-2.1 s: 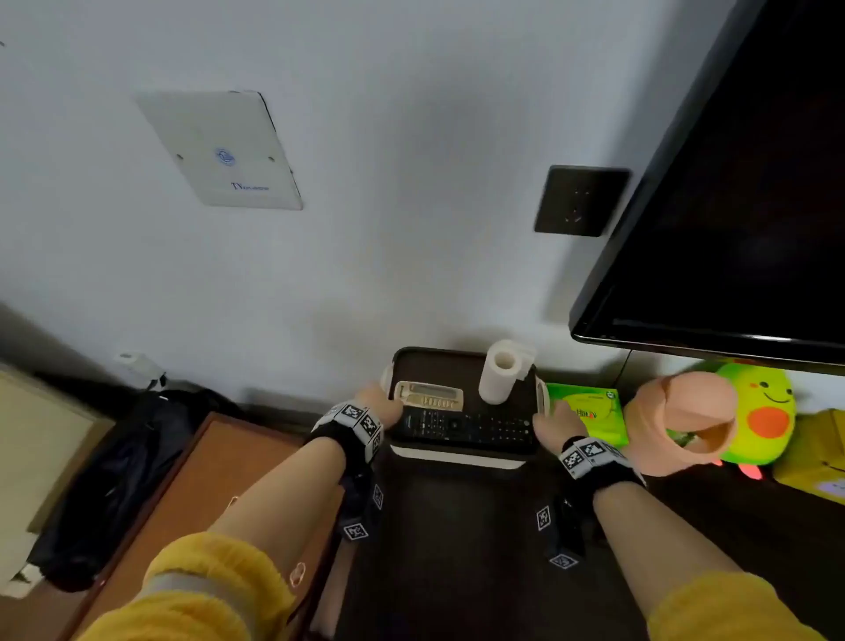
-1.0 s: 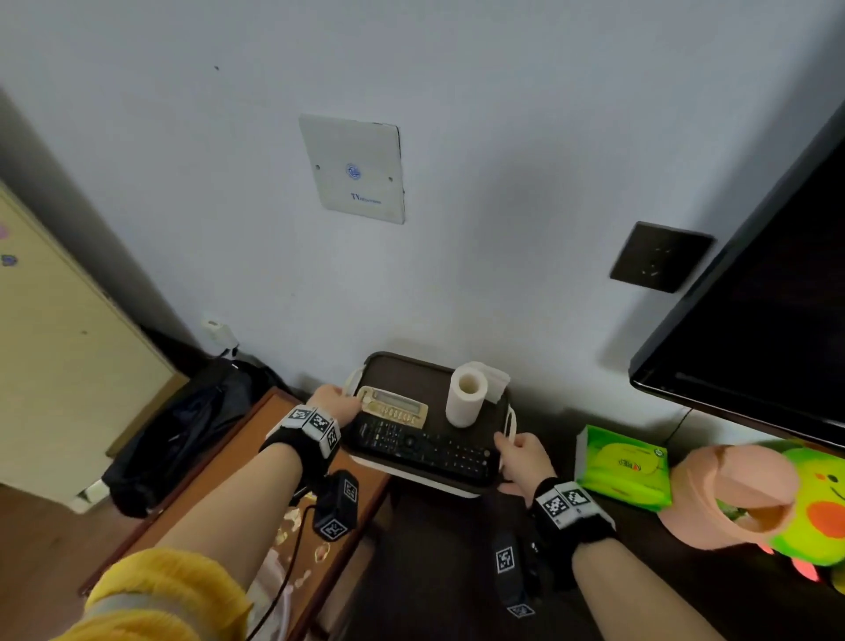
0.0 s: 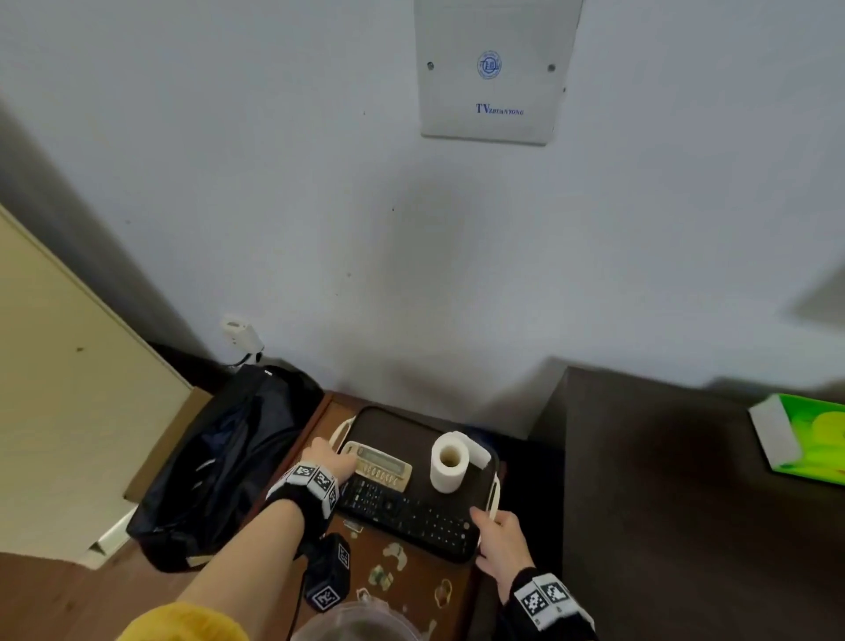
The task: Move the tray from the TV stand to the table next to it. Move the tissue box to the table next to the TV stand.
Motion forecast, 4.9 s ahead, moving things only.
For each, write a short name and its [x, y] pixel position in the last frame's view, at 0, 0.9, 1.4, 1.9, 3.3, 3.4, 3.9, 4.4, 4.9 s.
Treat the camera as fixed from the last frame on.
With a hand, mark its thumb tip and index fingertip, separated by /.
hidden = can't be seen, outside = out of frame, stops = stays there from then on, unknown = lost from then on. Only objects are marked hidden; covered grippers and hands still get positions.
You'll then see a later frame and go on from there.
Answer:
green tissue pack: [805, 437] [805, 437] [805, 437] [815, 440] [729, 462] [696, 463] [414, 547] outside outside
small pink swing-lid bin: [844, 436] [844, 436] [844, 436] [839, 451] [803, 445] [782, 441] [590, 481] [367, 528] [297, 545]
left hand: [349, 459]/[324, 449] [405, 407]/[393, 387] [711, 380]/[687, 363] outside [782, 523]/[749, 418] [740, 522]/[713, 422] outside/[376, 508] outside/[147, 618] outside/[178, 590]
right hand: [466, 507]/[475, 517] [523, 476]/[544, 451] [802, 427]/[792, 393] outside outside outside outside/[670, 484] outside/[312, 517] [230, 612]/[256, 512]

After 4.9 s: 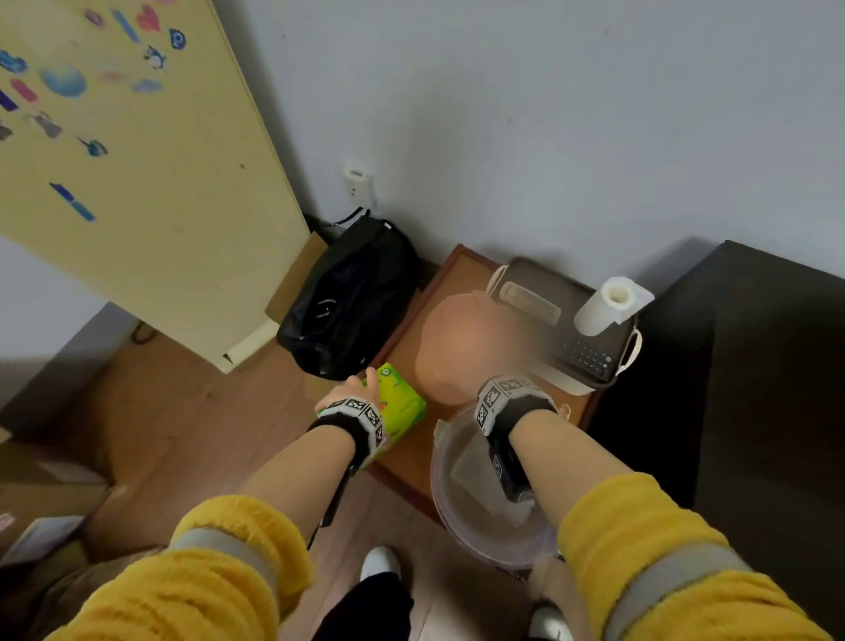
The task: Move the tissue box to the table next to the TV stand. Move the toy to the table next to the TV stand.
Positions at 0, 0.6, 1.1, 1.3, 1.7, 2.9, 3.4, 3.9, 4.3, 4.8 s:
green tissue pack: [392, 407] [387, 417] [376, 424] stops
small pink swing-lid bin: [465, 346] [448, 359] stops
left hand: [371, 426]/[367, 363] [398, 428]/[365, 370] [443, 334]/[427, 325] [592, 311]/[559, 308] outside outside unknown
right hand: [437, 371]/[456, 304] [416, 386]/[431, 327] [488, 350]/[491, 319] [640, 346]/[624, 323] outside outside outside outside outside outside

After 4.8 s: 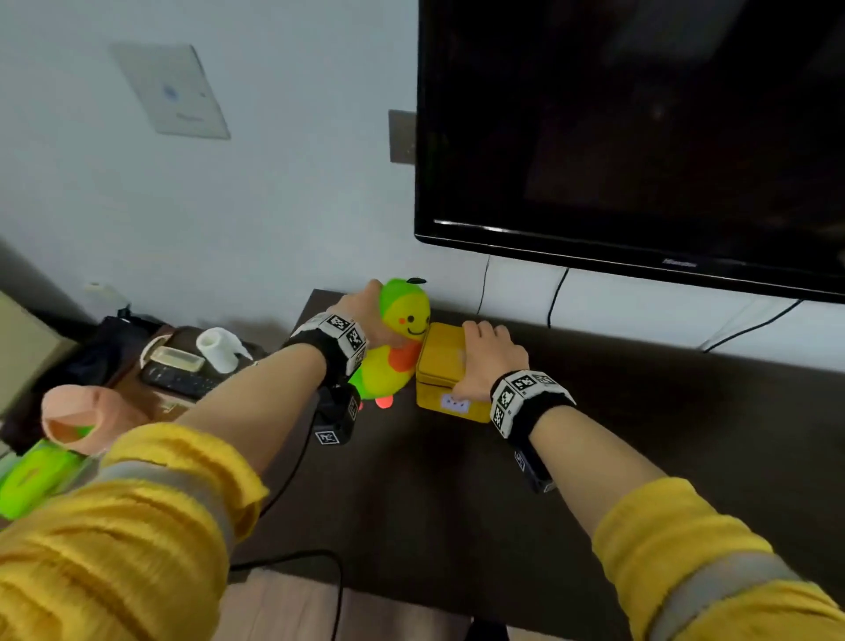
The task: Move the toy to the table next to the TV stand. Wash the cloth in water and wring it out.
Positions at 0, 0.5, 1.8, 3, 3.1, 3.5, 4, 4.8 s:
avocado plush toy: [393, 340] [107, 366] [15, 336] [97, 364] [94, 361] [57, 374] stops
yellow box: [453, 371] [232, 383] [118, 331] [144, 333] stops
pink-grey cloth: [149, 501] [149, 501] [149, 501] [149, 501] [149, 501] [149, 501] [149, 501] [133, 513]
left hand: [414, 346]/[382, 299] [118, 362]/[74, 322] [13, 343]/[19, 316] [73, 378]/[107, 346] [70, 378]/[104, 341] [68, 351]/[94, 319] [49, 436]/[58, 430] [85, 493]/[94, 500]
right hand: [450, 398]/[467, 331] [198, 413]/[216, 339] [103, 329]/[83, 298] [145, 352]/[116, 328] [146, 353]/[119, 326] [115, 344]/[103, 321] [98, 469]/[105, 471] [106, 505]/[102, 496]

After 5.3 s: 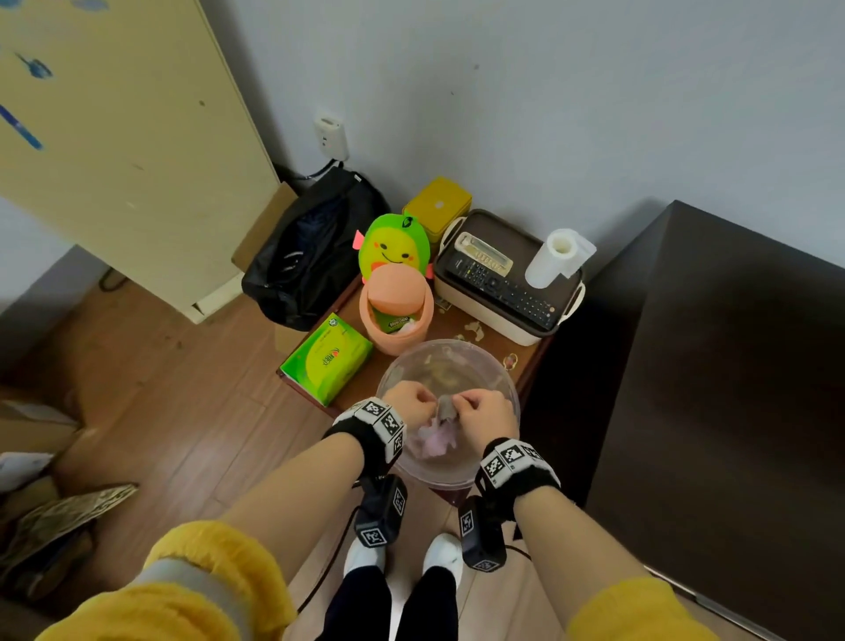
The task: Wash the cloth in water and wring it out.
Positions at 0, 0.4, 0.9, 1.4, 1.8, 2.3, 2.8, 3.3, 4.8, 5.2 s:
pink-grey cloth: [440, 427] [431, 426] [437, 421] [435, 409] [423, 406] [428, 418] [431, 417] [442, 428] [450, 388] [472, 383]
left hand: [434, 404]/[437, 411] [416, 407]/[420, 402] [417, 402]/[415, 409] [419, 409]/[423, 403] [408, 419]/[412, 395] [430, 402]/[443, 389] [415, 420]/[408, 392] [441, 427]/[444, 404] [441, 409]/[437, 395] [424, 395]/[430, 384]
right hand: [457, 395]/[451, 401] [443, 433]/[447, 417] [447, 413]/[442, 400] [459, 409]/[447, 403] [425, 432]/[420, 410] [439, 391]/[436, 391] [451, 452]/[441, 453] [449, 417]/[436, 412] [474, 377]/[454, 370] [529, 386]/[512, 380]

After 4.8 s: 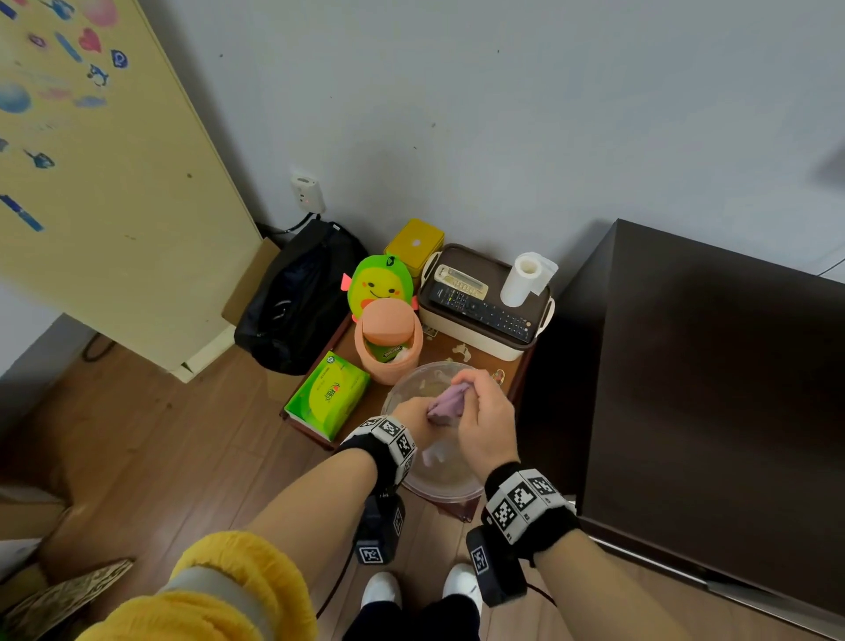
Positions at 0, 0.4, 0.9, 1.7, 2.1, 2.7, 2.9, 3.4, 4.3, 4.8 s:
pink-grey cloth: [449, 403] [468, 397] [461, 406] [463, 407] [462, 395] [456, 407] [458, 402] [460, 407] [456, 420] [449, 419]
left hand: [443, 423]/[437, 413] [426, 413]/[430, 403] [448, 415]/[459, 398] [463, 444]/[463, 384] [462, 411]/[463, 385] [454, 419]/[456, 391] [448, 431]/[458, 386] [461, 426]/[453, 398] [444, 421]/[444, 426] [441, 420]/[445, 422]
right hand: [470, 385]/[452, 382] [518, 389]/[503, 385] [450, 445]/[465, 410] [473, 424]/[461, 395] [459, 411]/[453, 382] [438, 436]/[437, 416] [443, 427]/[438, 403] [452, 435]/[453, 401] [442, 438]/[443, 437] [451, 421]/[448, 419]

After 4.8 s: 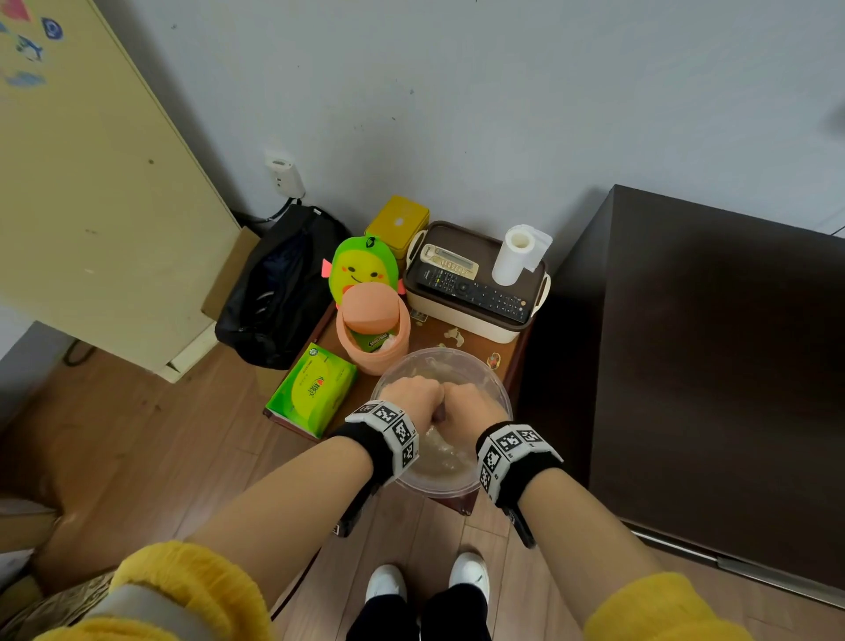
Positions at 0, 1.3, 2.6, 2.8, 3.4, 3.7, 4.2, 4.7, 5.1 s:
pink-grey cloth: [440, 410] [443, 417] [444, 418] [444, 418] [450, 409] [457, 383] [466, 375] [453, 361] [437, 366]
left hand: [430, 411]/[435, 414] [437, 432]/[431, 421] [442, 406]/[439, 403] [442, 420]/[436, 418] [446, 412]/[445, 392] [454, 412]/[439, 359] [453, 375]/[458, 336] [423, 340]/[433, 330] [387, 285]/[388, 297]
right hand: [441, 412]/[438, 409] [439, 421]/[444, 406] [438, 428]/[444, 425] [439, 419]/[445, 421] [442, 413]/[450, 391] [440, 414]/[456, 362] [468, 378]/[456, 350] [440, 408]/[465, 347] [418, 386]/[462, 371]

